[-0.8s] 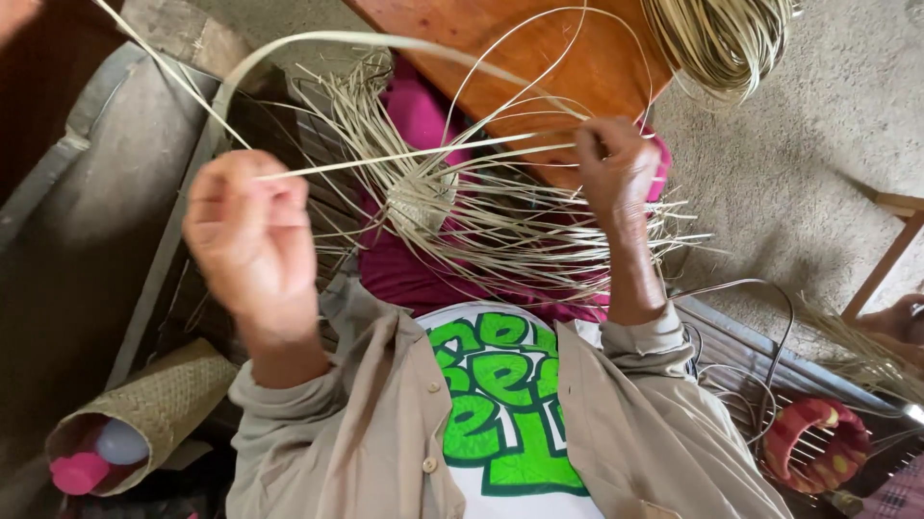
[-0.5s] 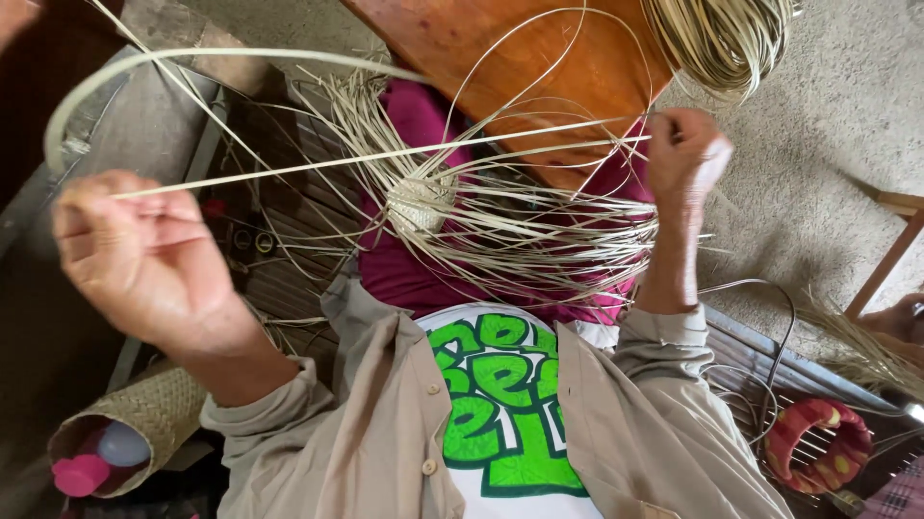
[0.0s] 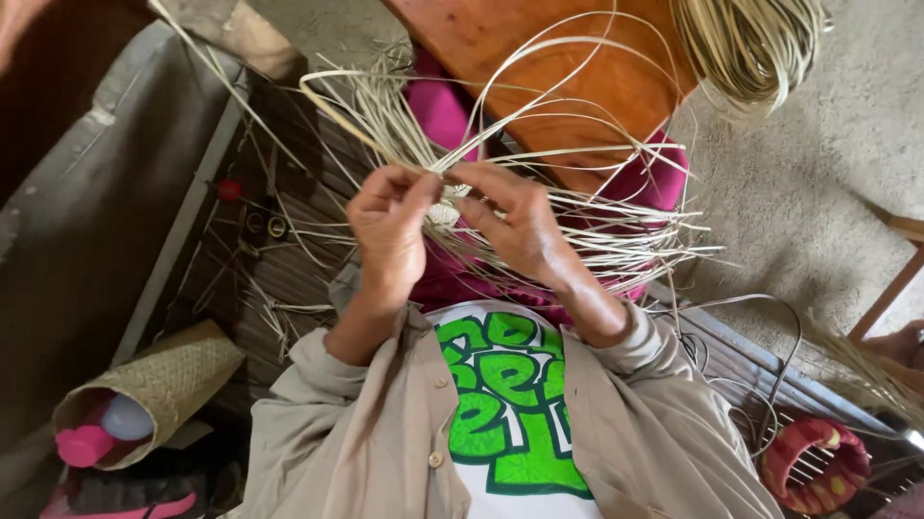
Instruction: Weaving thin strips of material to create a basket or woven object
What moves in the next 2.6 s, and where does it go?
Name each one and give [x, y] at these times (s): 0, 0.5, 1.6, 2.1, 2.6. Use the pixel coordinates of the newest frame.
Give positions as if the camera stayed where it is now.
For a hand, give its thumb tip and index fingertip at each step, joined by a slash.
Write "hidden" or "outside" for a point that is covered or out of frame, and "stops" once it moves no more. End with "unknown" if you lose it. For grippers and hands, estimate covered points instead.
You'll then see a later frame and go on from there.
long pale palm strip: [354, 130] [266, 164] [281, 113] [322, 107] [409, 96]
left hand: [439, 178]/[424, 179] [180, 158]/[167, 171] [347, 123]/[353, 130] [280, 86]/[280, 90] [399, 174]/[360, 156]
right hand: [463, 196]/[448, 177] [550, 163]/[547, 169] [519, 232]/[515, 230] [673, 231]/[669, 235] [506, 208]/[514, 208]

